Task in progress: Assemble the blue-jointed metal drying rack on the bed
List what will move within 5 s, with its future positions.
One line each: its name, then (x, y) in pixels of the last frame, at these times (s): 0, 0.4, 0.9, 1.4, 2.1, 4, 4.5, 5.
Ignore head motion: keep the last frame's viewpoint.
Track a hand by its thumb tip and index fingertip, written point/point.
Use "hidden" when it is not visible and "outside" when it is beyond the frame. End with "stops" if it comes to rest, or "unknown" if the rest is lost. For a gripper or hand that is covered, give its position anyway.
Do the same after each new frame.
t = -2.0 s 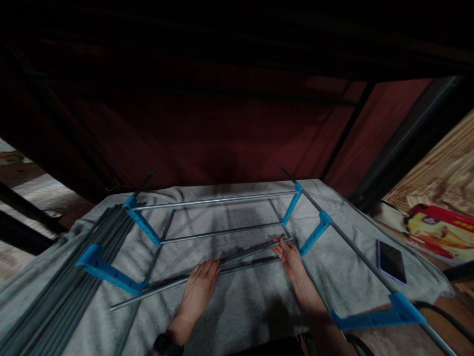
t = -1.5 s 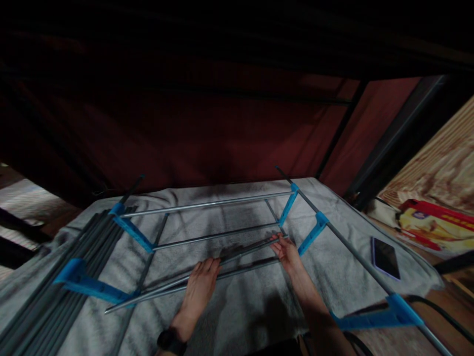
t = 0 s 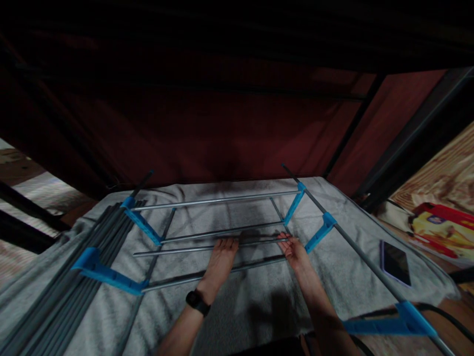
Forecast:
silver metal rod: (218, 246) (214, 252) (213, 257) (213, 256) (210, 245) (214, 230) stops
left hand: (232, 250)/(239, 246) (227, 253)/(231, 247) (229, 256)/(232, 252) (232, 255)/(234, 251) (236, 241)/(239, 236) (246, 225)/(249, 222) stops

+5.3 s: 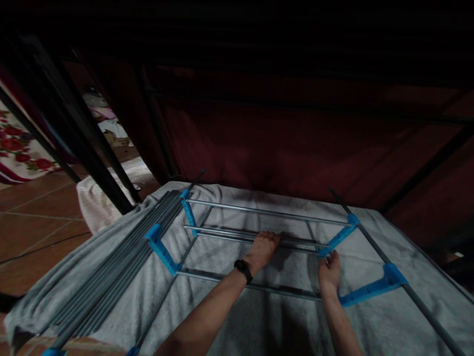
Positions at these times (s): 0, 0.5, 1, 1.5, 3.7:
left hand: (276, 244)/(281, 240) (268, 245)/(277, 238) (265, 244)/(271, 240) (260, 245)/(267, 239) (198, 224)/(196, 220)
right hand: (321, 258)/(331, 249) (309, 267)/(312, 253) (302, 263)/(302, 248) (293, 252)/(290, 240) (214, 234)/(209, 229)

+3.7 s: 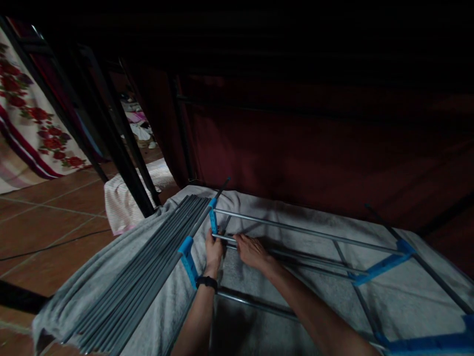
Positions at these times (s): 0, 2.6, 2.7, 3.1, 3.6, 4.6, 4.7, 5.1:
silver metal rod: (273, 254) (272, 249) (273, 249) (271, 242) (275, 243) (277, 240) (279, 240) (282, 241)
right hand: (239, 246)/(233, 239) (216, 243)/(211, 235) (217, 237)/(211, 232) (220, 228)/(215, 223) (220, 228)/(215, 224) (251, 242)/(242, 229) (278, 253)/(270, 240) (369, 281)/(379, 270)

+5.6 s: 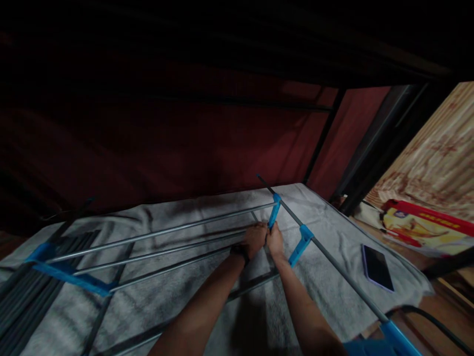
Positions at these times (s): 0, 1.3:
right hand: (269, 230)/(267, 226) (272, 217)/(268, 221)

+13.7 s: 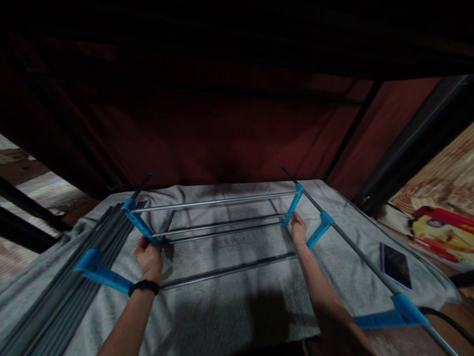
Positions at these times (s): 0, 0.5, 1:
left hand: (156, 243)/(155, 235) (160, 249)/(157, 237) (161, 255)/(158, 237)

